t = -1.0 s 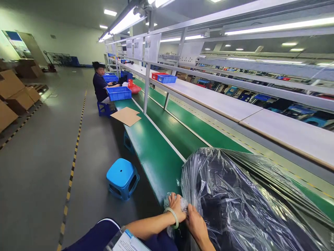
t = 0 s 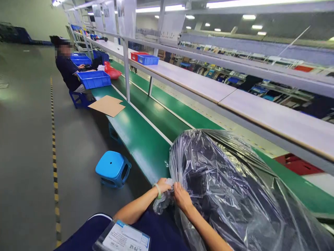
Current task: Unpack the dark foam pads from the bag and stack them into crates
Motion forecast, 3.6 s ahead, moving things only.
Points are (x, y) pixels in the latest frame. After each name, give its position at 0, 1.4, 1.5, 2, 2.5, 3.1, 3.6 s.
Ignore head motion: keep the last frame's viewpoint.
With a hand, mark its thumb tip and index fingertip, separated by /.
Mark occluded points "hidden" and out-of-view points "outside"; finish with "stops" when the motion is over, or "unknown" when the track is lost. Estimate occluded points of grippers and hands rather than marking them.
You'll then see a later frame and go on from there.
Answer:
large clear plastic bag of dark foam pads: (232, 192) (254, 226) (254, 234) (256, 236) (257, 234) (259, 241) (260, 235)
left hand: (173, 187)/(171, 184) (171, 187)/(170, 185) (169, 188)/(169, 183) (162, 184)/(162, 180) unknown
right hand: (178, 194)/(174, 186) (176, 196)/(174, 188) (176, 194)/(174, 186) (172, 190)/(170, 186) (180, 202)/(177, 189) (176, 190)/(178, 185) (175, 188)/(176, 183)

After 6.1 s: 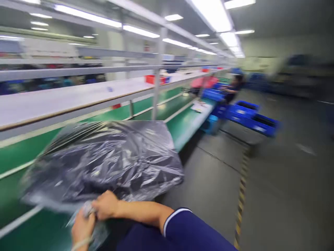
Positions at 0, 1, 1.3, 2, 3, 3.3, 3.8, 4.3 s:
large clear plastic bag of dark foam pads: (107, 164) (131, 159) (131, 159) (131, 158) (106, 162) (94, 169) (91, 172) (88, 174)
right hand: (95, 214)/(97, 208) (99, 218)/(97, 214) (99, 220)/(95, 216) (94, 218)/(91, 216) (90, 221)/(91, 222) (90, 217)/(93, 220) (93, 221)/(97, 223) (93, 225)/(80, 240)

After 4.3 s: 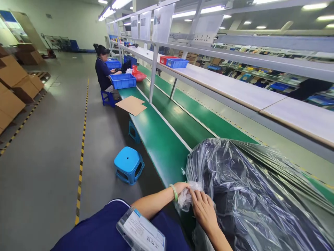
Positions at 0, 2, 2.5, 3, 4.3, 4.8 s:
large clear plastic bag of dark foam pads: (250, 199) outside outside outside outside outside
left hand: (193, 188)/(189, 190) (163, 175)/(164, 176) (160, 157)/(163, 161) (157, 145)/(156, 145) (196, 117)/(199, 111) unknown
right hand: (198, 201)/(190, 190) outside (178, 213)/(180, 207) outside (227, 242)/outside outside

